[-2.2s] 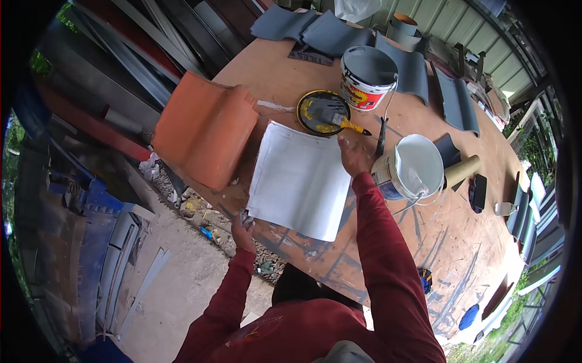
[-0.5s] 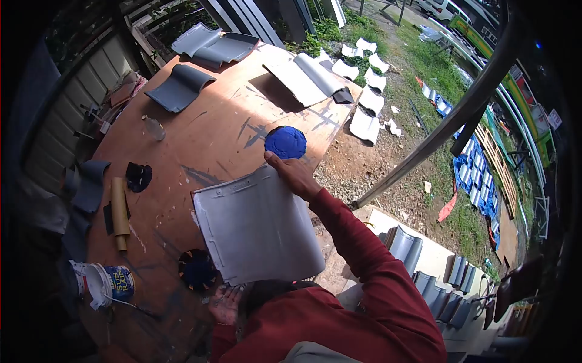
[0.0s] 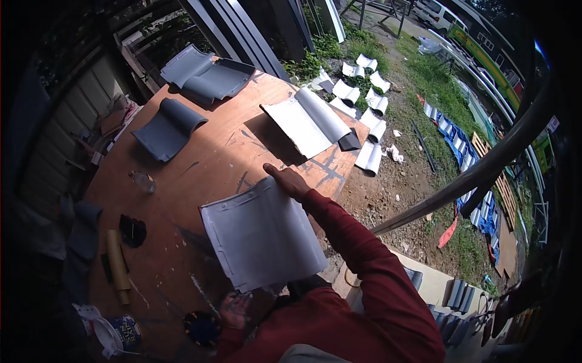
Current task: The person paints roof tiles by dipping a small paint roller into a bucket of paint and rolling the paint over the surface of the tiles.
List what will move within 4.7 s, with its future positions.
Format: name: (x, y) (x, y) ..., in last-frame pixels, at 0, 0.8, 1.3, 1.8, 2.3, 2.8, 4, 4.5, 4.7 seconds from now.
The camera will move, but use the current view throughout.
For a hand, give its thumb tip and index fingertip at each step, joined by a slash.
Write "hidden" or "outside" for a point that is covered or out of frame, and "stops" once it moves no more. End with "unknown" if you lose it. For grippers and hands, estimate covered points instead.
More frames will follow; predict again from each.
white painted roof tile: (262, 234) (245, 173) (243, 178) stops
terracotta roof tile: outside outside outside outside outside outside outside (174, 346) (172, 329)
left hand: (227, 299)/(233, 292) (240, 231)/(240, 227) (261, 337)/(265, 333) outside outside unknown
right hand: (265, 165)/(279, 189) (236, 111)/(245, 122) (237, 309)/(227, 300) outside outside outside outside (197, 354)/(211, 343) (185, 330)/(201, 321)

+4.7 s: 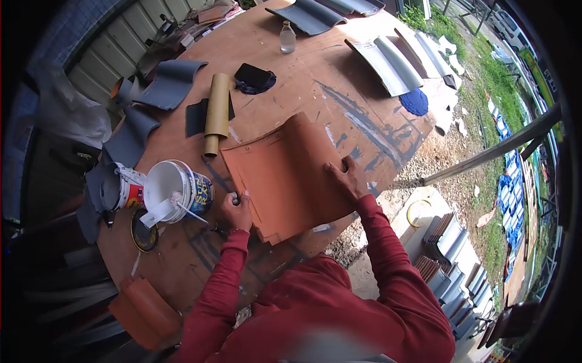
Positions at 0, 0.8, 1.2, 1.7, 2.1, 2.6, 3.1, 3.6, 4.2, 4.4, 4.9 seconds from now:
small paint roller: (193, 214) (193, 214) (193, 214) (206, 209) (141, 192) (149, 190) (141, 196) (137, 208) (177, 173) (187, 180) (298, 176)
left hand: (246, 191)/(240, 202) (292, 153)/(272, 139) (277, 248)/(275, 246) (200, 284)/(193, 283) (201, 284)/(192, 282) (200, 285)/(191, 284) (202, 285)/(192, 284) (202, 284)/(194, 284) (204, 283)/(195, 281) (204, 281)/(195, 280) (209, 277)/(196, 280)
right hand: (328, 167)/(342, 164) (313, 223)/(311, 207) (265, 192)/(259, 179) (233, 233)/(233, 224) (159, 173)/(158, 171) (145, 171)/(145, 170) (133, 185)/(138, 181) (138, 196)/(142, 194) (220, 186)/(216, 173) (229, 195)/(226, 183) (339, 166)/(333, 159)

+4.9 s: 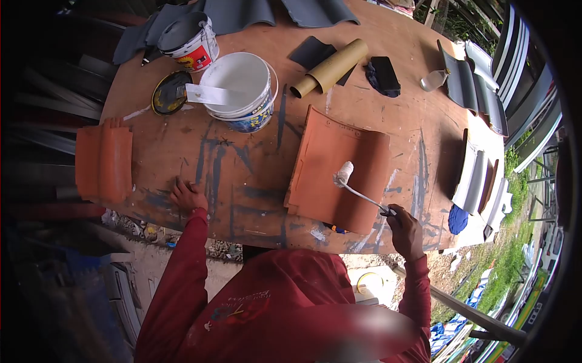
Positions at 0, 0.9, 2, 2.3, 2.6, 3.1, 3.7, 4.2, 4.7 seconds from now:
small paint roller: (362, 195) (339, 176) (383, 155) (344, 140) (385, 156) (381, 168) (341, 199) (344, 210) (342, 219)
right hand: (390, 217)/(392, 207) (372, 177)/(367, 175) (410, 151)/(407, 151) (379, 140)/(374, 138) (417, 158)/(414, 156) (409, 171)/(408, 170) (372, 205)/(367, 201) (371, 213)/(367, 212) (369, 222)/(366, 221)

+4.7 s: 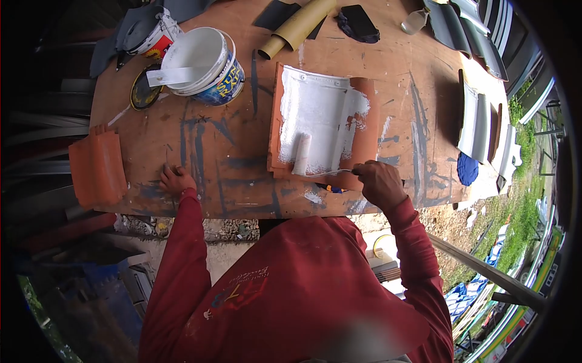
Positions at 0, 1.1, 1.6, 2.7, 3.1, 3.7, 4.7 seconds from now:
small paint roller: (325, 172) (388, 112) (401, 123) (377, 141) (374, 206) (370, 180) (358, 178)
right hand: (362, 175)/(358, 174) (378, 136)/(373, 130) (394, 157)/(400, 146) (370, 170)/(365, 164) (368, 233)/(361, 226) (356, 211)/(357, 204) (353, 211)/(359, 200)

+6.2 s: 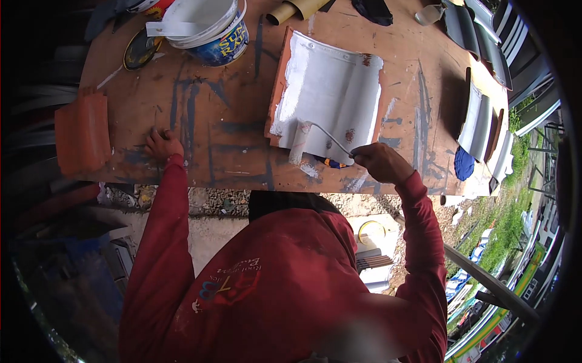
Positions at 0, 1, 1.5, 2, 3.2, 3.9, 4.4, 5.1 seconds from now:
small paint roller: (329, 138) (309, 136) (353, 144) (367, 137) (396, 69) (389, 81) (401, 82) (399, 85)
right hand: (358, 158)/(354, 155) (340, 159)/(337, 157) (382, 161)/(380, 163) (392, 165)/(389, 163) (386, 101)/(390, 92) (383, 113)/(388, 100) (385, 112)/(385, 105) (390, 110)/(383, 108)

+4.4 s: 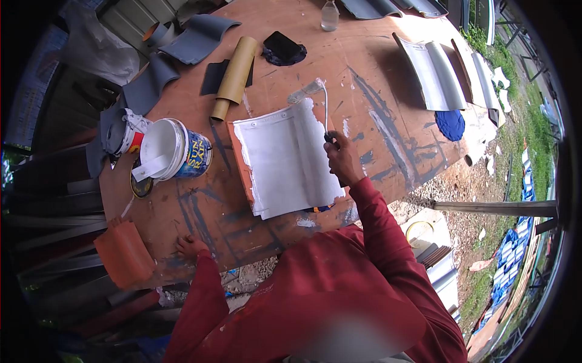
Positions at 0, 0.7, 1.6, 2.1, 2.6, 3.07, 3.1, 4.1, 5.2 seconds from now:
small paint roller: (326, 111) (325, 115) (376, 198) (345, 127) (373, 207) (342, 191) (340, 190) (350, 145) (358, 148)
left hand: (188, 236)/(180, 238) (189, 234)/(182, 236) (232, 154)/(235, 156) (231, 154)/(232, 158) (230, 155)/(239, 162) stops
right hand: (327, 147)/(328, 139) (330, 141)/(326, 143) (387, 234)/(379, 227) (349, 150)/(345, 149) (384, 246)/(381, 235) (379, 223)/(369, 209) (377, 221)/(366, 208) (365, 171)/(357, 168) (375, 169)/(366, 175)

